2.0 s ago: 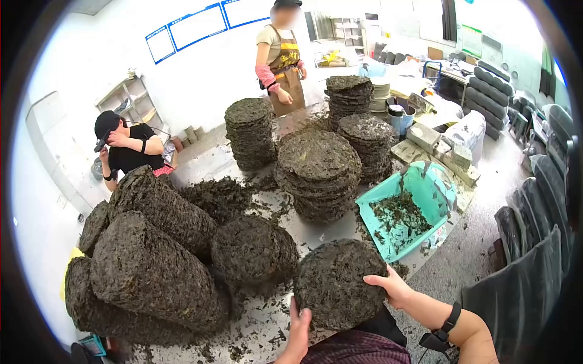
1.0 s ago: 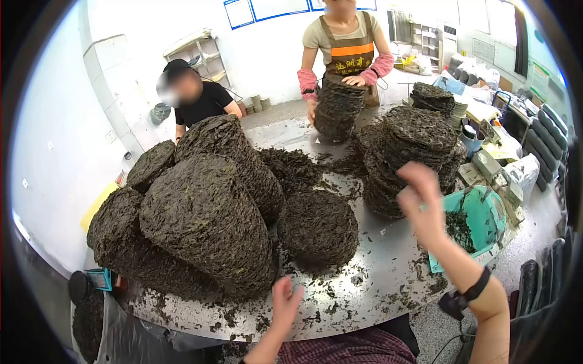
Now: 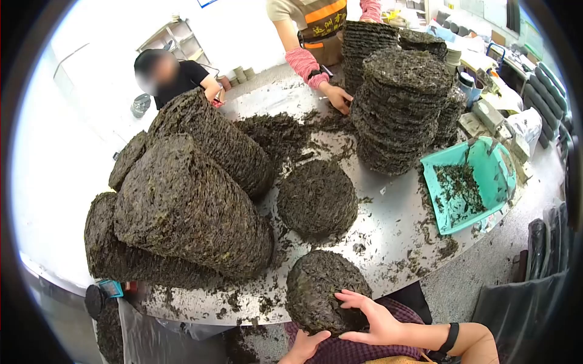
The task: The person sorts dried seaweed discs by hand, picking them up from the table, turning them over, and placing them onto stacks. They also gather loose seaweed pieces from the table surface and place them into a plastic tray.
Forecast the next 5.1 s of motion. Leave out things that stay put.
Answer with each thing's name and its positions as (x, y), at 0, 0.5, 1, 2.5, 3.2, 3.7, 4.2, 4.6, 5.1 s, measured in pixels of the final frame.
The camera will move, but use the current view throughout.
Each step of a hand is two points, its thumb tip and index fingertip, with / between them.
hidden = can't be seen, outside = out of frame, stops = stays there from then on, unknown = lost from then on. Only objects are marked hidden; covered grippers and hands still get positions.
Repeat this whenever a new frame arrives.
small stack of seaweed discs: (327, 291) (323, 286) (324, 281) (317, 288) (319, 294) (320, 298) (320, 294) (330, 294) (315, 281)
dried seaweed disc: hidden hidden hidden hidden hidden hidden (364, 248) (410, 230) (410, 230)
left hand: (326, 329)/(325, 314) (344, 324)/(332, 307) (343, 317)/(333, 303) (327, 330)/(317, 314) (312, 325)/(311, 311) (317, 329)/(319, 315) (324, 326)/(315, 307) (335, 327)/(327, 307) (336, 314)/(333, 305)
right hand: (344, 338)/(348, 310) (358, 322)/(348, 296) (354, 313)/(350, 293) (348, 323)/(348, 293) (377, 321)/(379, 283) (413, 263)/(424, 240) (407, 271)/(401, 263) (366, 318)/(358, 289) (456, 244)/(469, 226)

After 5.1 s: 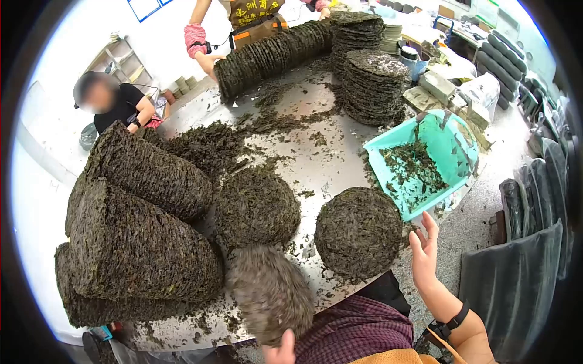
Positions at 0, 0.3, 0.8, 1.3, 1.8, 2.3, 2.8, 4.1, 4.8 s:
small stack of seaweed discs: (270, 295) (350, 202) (350, 202) (350, 202) hidden hidden hidden hidden hidden
small stack of seaweed discs: (258, 209) (258, 209) (254, 209) (258, 258) (266, 284) (274, 273) (280, 273) (286, 277) (276, 279)
dried seaweed disc: hidden hidden hidden hidden (300, 230) (347, 197) hidden hidden hidden
left hand: (294, 329)/(291, 319) (368, 287)/(352, 253) (227, 244)/(240, 240) (267, 302)/(247, 282) (270, 328)/(256, 307) (285, 321)/(270, 298) (281, 318)/(271, 297) (288, 317)/(292, 294) (269, 323)/(277, 297)
right hand: (415, 236)/(427, 213) (415, 255)/(420, 234) (276, 253)/(267, 222) (283, 301)/(277, 272) (340, 242)/(342, 221) (301, 322)/(290, 282) (367, 245)/(384, 207) (330, 314)/(318, 297) (376, 258)/(397, 222)

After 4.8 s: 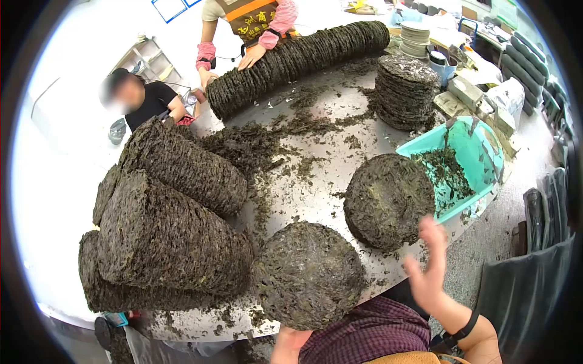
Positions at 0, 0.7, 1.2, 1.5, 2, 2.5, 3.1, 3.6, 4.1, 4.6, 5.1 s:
small stack of seaweed discs: (308, 276) (303, 269) (295, 276) (299, 278) (304, 278) (301, 276) (287, 274) (307, 278) (309, 276) (304, 274) (310, 275)
dried seaweed disc: hidden (353, 281) (335, 287) (390, 195) (390, 195) (390, 195) hidden hidden hidden hidden hidden
dried seaweed disc: hidden hidden hidden hidden hidden hidden (360, 216) (392, 197) (392, 197) hidden hidden
left hand: (297, 318)/(307, 294) (308, 319)/(313, 302) (296, 320)/(297, 298) (295, 325)/(300, 302) (319, 314)/(315, 297) (334, 312)/(308, 289) (301, 315)/(289, 296) (316, 328)/(313, 303) (316, 315)/(305, 294) (303, 317)/(307, 299) (322, 312)/(312, 296)
right hand: (406, 258)/(427, 224) (417, 263)/(425, 234) (390, 296)/(381, 271) (408, 245)/(430, 209) (341, 298)/(336, 287) (321, 310)/(317, 289) (406, 239)/(403, 227) (331, 320)/(321, 296) (342, 308)/(326, 288) (389, 273)/(389, 247) (335, 310)/(327, 296)

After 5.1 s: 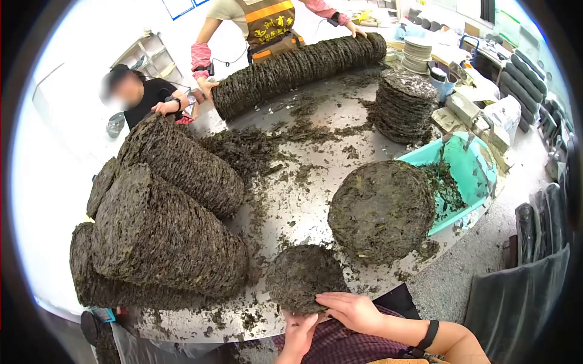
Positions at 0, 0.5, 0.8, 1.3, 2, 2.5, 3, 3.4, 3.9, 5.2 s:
small stack of seaweed discs: (307, 278) (299, 268) (303, 269) (291, 279) (286, 285) (290, 284) (290, 284) (290, 284) (295, 282) hidden
stack of seaweed discs: (382, 211) (382, 211) (382, 211) (382, 211) (382, 211) (382, 211) (382, 211) (382, 211) (382, 211) (341, 153)
left hand: (316, 316)/(306, 300) (316, 307)/(291, 292) (323, 309)/(306, 292) (313, 312)/(296, 295) (295, 321)/(295, 300) (340, 301)/(335, 276) (361, 248)/(358, 249) (341, 274)/(327, 261) (292, 302)/(264, 289) (313, 279)/(277, 262)
right hand: (330, 314)/(323, 300) (330, 299)/(322, 289) (327, 301)/(317, 284) (323, 306)/(308, 294) (333, 293)/(327, 293) (368, 258)/(370, 250) (377, 254)/(378, 252) (480, 192)/(475, 184) (316, 297)/(331, 273) (355, 194)/(347, 162)

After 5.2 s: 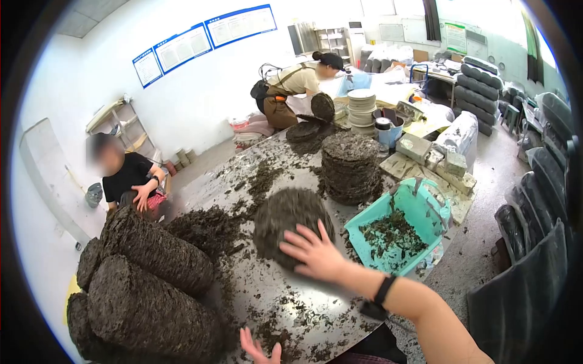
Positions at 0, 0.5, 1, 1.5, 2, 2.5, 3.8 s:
stack of seaweed discs: (292, 228) (289, 182) stops

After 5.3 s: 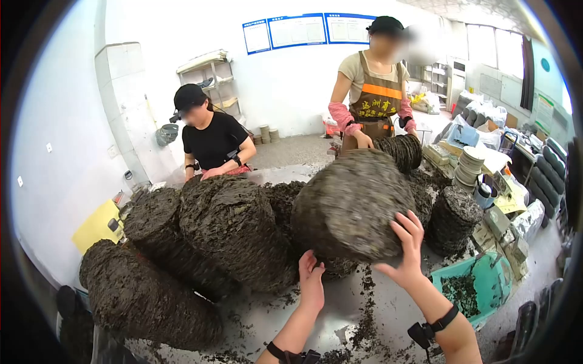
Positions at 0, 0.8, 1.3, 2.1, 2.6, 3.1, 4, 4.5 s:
thick stack of seaweed discs: (355, 206) (328, 234) stops
small stack of seaweed discs: hidden (281, 324) (328, 317) (337, 343) (340, 345) (357, 340) (328, 343) (330, 346)
left hand: (323, 269)/(312, 253) (249, 360)/(257, 353) (327, 355)/(296, 335) outside/(319, 354) outside/(322, 358) outside/(342, 353) outside/(310, 361) outside
right hand: (374, 266)/(396, 225) outside/(311, 340) outside/(359, 332) (409, 336)/(419, 322) (409, 328)/(412, 324) (412, 319)/(413, 320) (409, 327)/(410, 324) (448, 300)/(449, 298)

